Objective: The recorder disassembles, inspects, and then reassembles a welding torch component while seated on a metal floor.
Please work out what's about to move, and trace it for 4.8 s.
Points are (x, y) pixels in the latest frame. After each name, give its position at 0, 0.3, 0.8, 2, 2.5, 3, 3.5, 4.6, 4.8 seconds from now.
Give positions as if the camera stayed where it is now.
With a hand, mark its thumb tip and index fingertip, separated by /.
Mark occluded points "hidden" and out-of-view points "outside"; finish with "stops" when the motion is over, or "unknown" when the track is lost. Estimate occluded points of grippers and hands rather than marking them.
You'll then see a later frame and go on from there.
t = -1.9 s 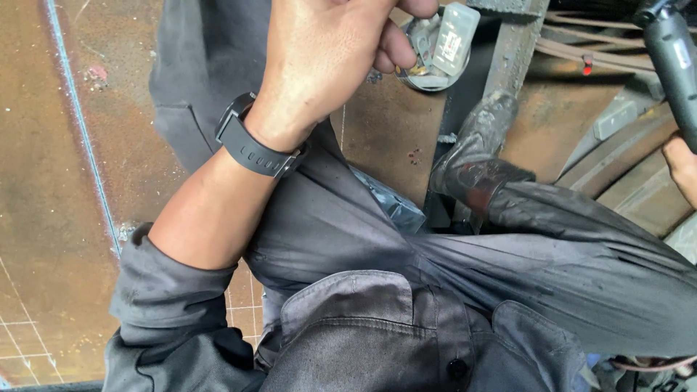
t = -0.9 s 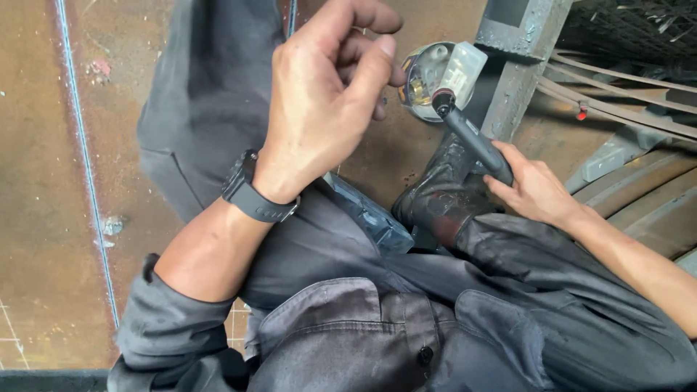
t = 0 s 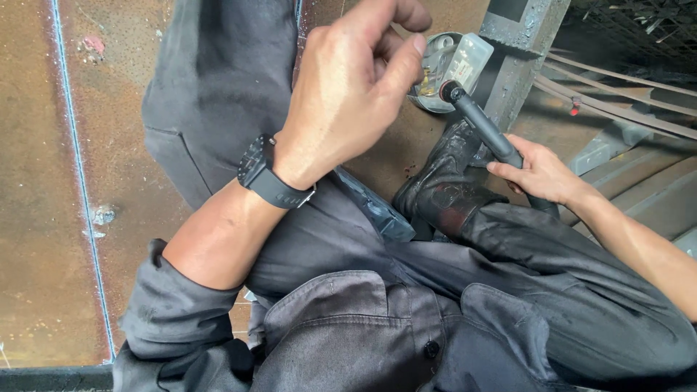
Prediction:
black welding torch: (487, 131) (487, 132) (479, 131) (482, 128) (480, 133) (502, 130) (484, 126) (476, 137) (479, 137)
left hand: (419, 38)/(419, 19) (426, 49)/(427, 31) (426, 58)/(424, 39) (425, 63)/(424, 44) (426, 72)/(425, 52) (428, 78)/(423, 51) (428, 82)/(425, 59) (418, 96)/(414, 65) (421, 98)/(413, 66)
right hand: (491, 170)/(492, 148) (494, 170)/(497, 154) (488, 175)/(487, 155) (485, 172)/(484, 145) (486, 174)/(495, 145) (501, 174)/(510, 146) (484, 169)/(480, 149) (493, 175)/(495, 145) (491, 177)/(494, 142)

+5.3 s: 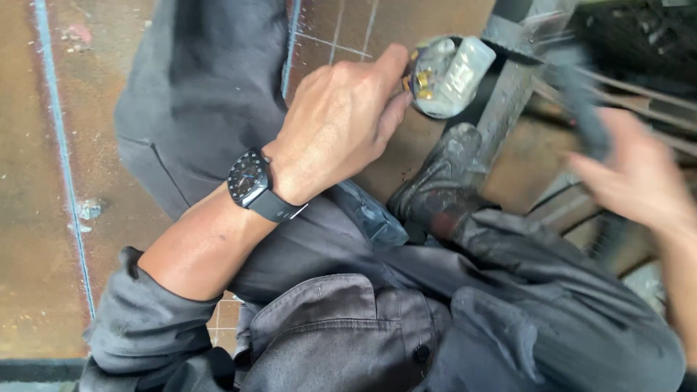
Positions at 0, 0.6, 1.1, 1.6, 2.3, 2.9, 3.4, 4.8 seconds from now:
black welding torch: (580, 107) (503, 88) (464, 123) (479, 130) (457, 157) (463, 146) (461, 115) (467, 159)
left hand: (405, 91)/(396, 63) (370, 83)/(362, 57) (382, 98)/(373, 77) (388, 122)/(377, 106) (436, 120)/(417, 145) (439, 122)/(423, 142) (418, 160)/(412, 168) (432, 98)/(446, 74)
right hand: (572, 165)/(584, 140) (514, 141)/(530, 87) (477, 156)/(481, 115) (483, 166)/(496, 135) (471, 186)/(476, 152) (469, 175)/(467, 152) (467, 148)/(455, 139) (484, 189)/(491, 155)

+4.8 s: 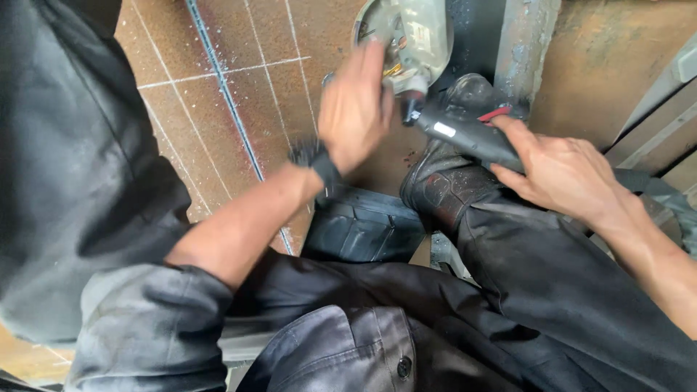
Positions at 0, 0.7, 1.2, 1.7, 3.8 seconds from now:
black welding torch: (466, 135) (443, 136) (410, 154) (407, 154) (433, 112)
round metal tin of torch parts: (403, 44) (403, 44) (406, 10) (396, 28) hidden
left hand: (384, 89)/(385, 53) (419, 82)/(402, 75) (373, 140)/(363, 139) (376, 133)/(367, 130) (406, 89)/(397, 80)
right hand: (498, 169)/(501, 117) (474, 168)/(484, 113) (444, 33)/outside (440, 53)/(455, 4) outside

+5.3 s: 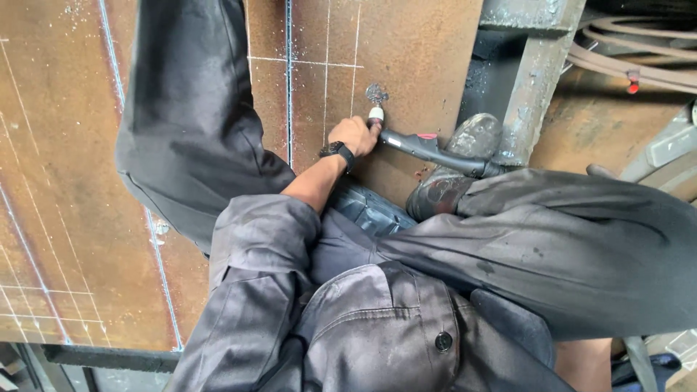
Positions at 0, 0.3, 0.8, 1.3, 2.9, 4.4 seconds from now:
black welding torch: (416, 146) (420, 142) (453, 116) hidden (425, 134) (425, 134)
blue and black cloth: (648, 372) (648, 372) (648, 372) outside hidden (244, 86)
left hand: (379, 125)/(360, 127) (413, 112)/(397, 112) (523, 167)/(548, 150) (563, 147)/(562, 143) (414, 55)/outside (269, 98)/(275, 89)
right hand: (554, 216)/(540, 202) (502, 205)/(490, 193) (570, 261)/(559, 238) (634, 356)/(644, 375) unknown

